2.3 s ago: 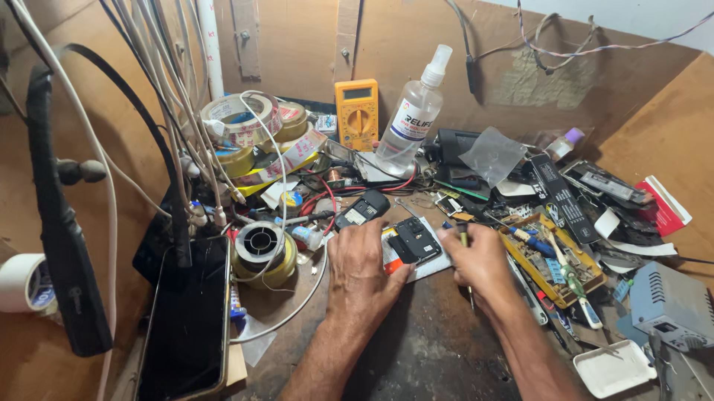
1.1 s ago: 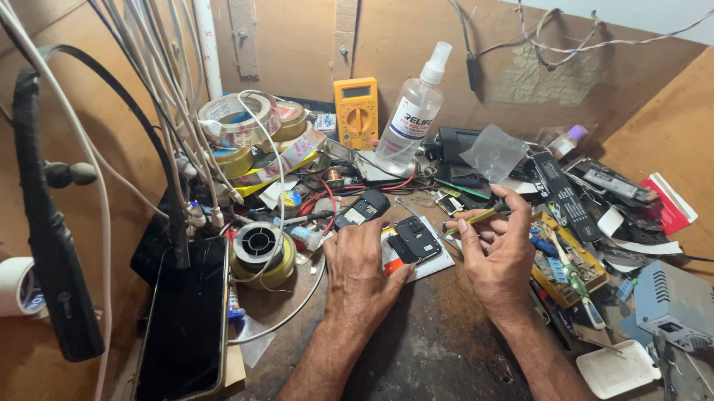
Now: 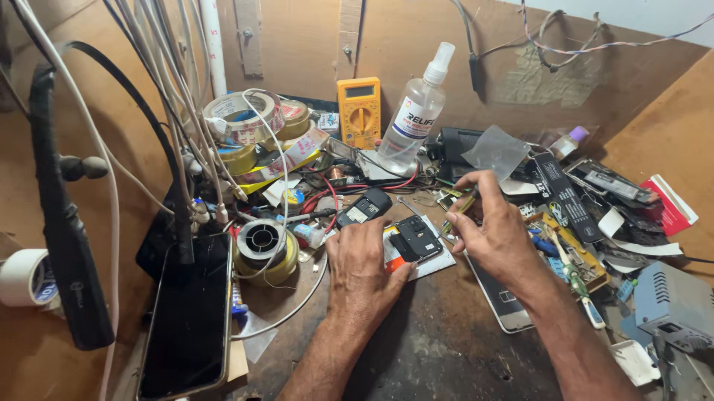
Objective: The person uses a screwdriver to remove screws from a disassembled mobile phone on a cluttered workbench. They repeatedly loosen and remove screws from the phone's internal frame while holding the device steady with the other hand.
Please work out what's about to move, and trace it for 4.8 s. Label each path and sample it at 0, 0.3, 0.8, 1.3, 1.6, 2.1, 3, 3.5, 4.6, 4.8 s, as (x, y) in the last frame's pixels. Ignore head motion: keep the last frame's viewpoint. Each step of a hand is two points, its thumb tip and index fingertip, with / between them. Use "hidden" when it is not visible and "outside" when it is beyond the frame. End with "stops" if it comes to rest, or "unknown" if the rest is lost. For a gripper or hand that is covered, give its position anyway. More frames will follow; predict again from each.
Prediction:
yellow precision screwdriver: (462, 207) (463, 209) (462, 208) (463, 207) (463, 207) (461, 207) (458, 208) (546, 217) (510, 264) (525, 266)
right hand: (448, 215)/(459, 189) (450, 214)/(461, 195) (444, 213)/(465, 194) (447, 215)/(462, 201) (443, 210)/(465, 194) (444, 215)/(454, 196) (439, 213)/(455, 199) (535, 220)/(534, 220) (490, 261)/(510, 256) (503, 259)/(523, 251)

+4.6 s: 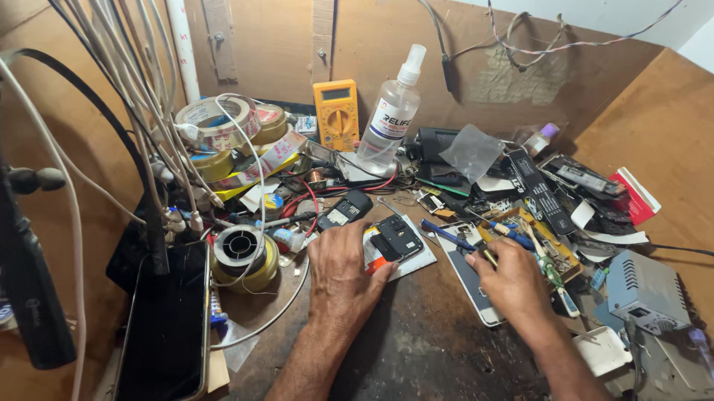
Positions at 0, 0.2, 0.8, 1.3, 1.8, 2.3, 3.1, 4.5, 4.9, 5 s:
yellow precision screwdriver: (490, 257) (504, 259) (489, 257) (431, 244) (420, 249) (425, 249) (423, 249) (422, 247) (441, 232) (439, 223)
right hand: (470, 255)/(490, 250) (482, 253)/(502, 244) (468, 255)/(486, 250) (414, 245)/(417, 243) (403, 248)/(407, 246) (404, 249)/(406, 245) (405, 249)/(411, 244) (404, 246)/(418, 248) (423, 231)/(423, 236) (422, 226)/(428, 218)

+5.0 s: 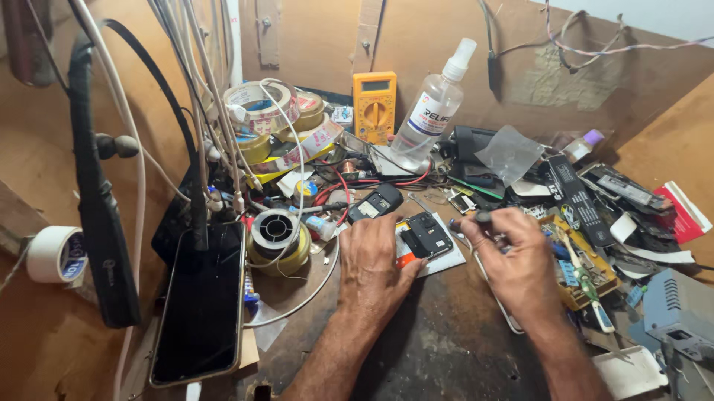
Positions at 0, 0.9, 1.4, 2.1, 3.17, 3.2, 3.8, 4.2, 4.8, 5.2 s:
yellow precision screwdriver: (482, 226) (471, 236) (471, 237) (468, 222) (468, 220) (468, 219) (468, 211) stops
opened smartphone with orange-labelled battery: (412, 242) (410, 242) (410, 242) (405, 244) (412, 239) (413, 238) (413, 225) (412, 225) (415, 233) (414, 232)
left hand: (422, 265)/(400, 217) (419, 265)/(398, 220) (420, 265)/(399, 218) (423, 273)/(390, 213) (415, 250)/(404, 218) (418, 255)/(407, 219) (419, 254)/(400, 207) (416, 257)/(403, 201) stops
right hand: (463, 228)/(470, 220) (465, 240)/(488, 211) (464, 241)/(486, 212) (445, 223)/(466, 212) (448, 228)/(463, 212) (449, 228)/(463, 213) (459, 214)/(466, 206) (461, 213)/(466, 205) (452, 213)/(473, 199) (452, 217)/(472, 205)

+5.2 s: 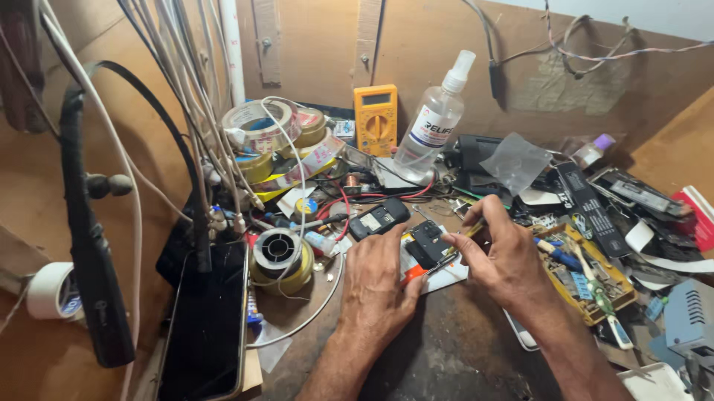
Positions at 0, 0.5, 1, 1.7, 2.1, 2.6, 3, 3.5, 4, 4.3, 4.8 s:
yellow precision screwdriver: (473, 231) (474, 232) (473, 229) (478, 232) (503, 229) (506, 251) (498, 261) (498, 261) (585, 290) (566, 310) (553, 312)
opened smartphone with orange-labelled battery: (414, 252) (416, 253) (413, 252) (415, 251) (419, 252) (425, 249) (427, 244) (427, 247) (428, 255) stops
left hand: (419, 280)/(401, 222) (422, 281)/(404, 223) (419, 282)/(396, 219) (421, 281)/(398, 220) (428, 283)/(397, 220) (433, 279)/(408, 217) (437, 272)/(408, 219) (437, 277)/(410, 219) (436, 285)/(411, 230) stops
right hand: (452, 236)/(472, 223) (449, 238)/(473, 225) (451, 234)/(470, 223) (456, 236)/(476, 224) (493, 224)/(511, 200) (491, 245)/(491, 256) (480, 252)/(479, 260) (479, 250)/(475, 260) (555, 291)/(560, 293) (536, 310)/(547, 304) (527, 311)/(550, 313)

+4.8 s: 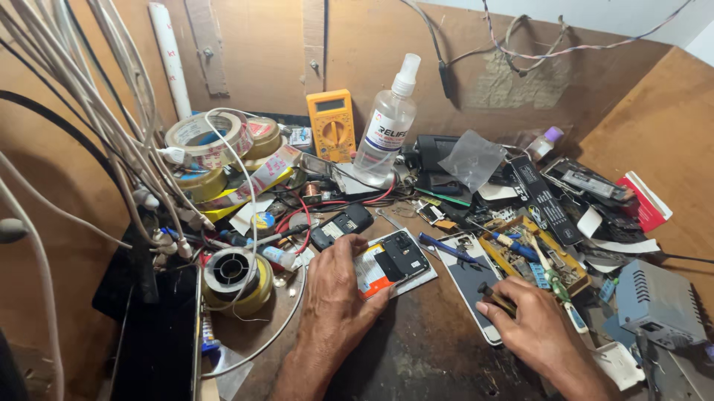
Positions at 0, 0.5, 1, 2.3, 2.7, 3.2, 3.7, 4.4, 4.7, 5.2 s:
yellow precision screwdriver: (501, 302) (502, 284) (449, 279) (454, 302) (431, 305) (472, 288) (500, 277) (485, 277) (479, 275) (436, 238)
left hand: (389, 292)/(362, 243) (387, 292)/(362, 239) (417, 270)/(431, 266) (371, 276)/(413, 276) (376, 278)/(415, 277) (389, 273)/(411, 275) (354, 251)/(371, 240) (360, 243)/(355, 225) (395, 279)/(371, 237) (391, 290)/(364, 228)
right hand: (478, 303)/(499, 303) (483, 278)/(499, 285) (432, 278)/(437, 281) (428, 299)/(436, 296) (411, 315)/(421, 296) (448, 293)/(468, 283) (480, 279)/(490, 276) (462, 279)/(484, 270) (465, 274)/(480, 270) (420, 237)/(421, 250)

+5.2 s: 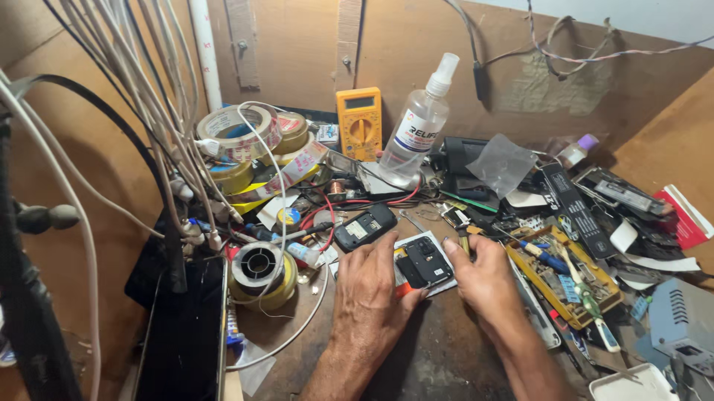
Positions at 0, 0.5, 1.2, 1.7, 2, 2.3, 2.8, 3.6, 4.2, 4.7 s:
yellow precision screwdriver: (465, 245) (451, 245) (444, 249) (445, 251) (453, 250) (449, 251) (445, 253) (445, 253) (448, 253) (477, 235)
opened smartphone with orange-labelled battery: (407, 268) (395, 269) (393, 273) (392, 276) stops
left hand: (419, 298)/(394, 232) (413, 297)/(386, 236) (411, 300)/(387, 244) stops
right hand: (448, 244)/(448, 257) (435, 244)/(437, 254) (428, 248)/(436, 251) (427, 251)/(429, 250) (435, 248)/(436, 249) (429, 253)/(436, 250) (428, 249)/(444, 252) (431, 250)/(445, 249) (431, 247)/(443, 249) (467, 238)/(471, 230)

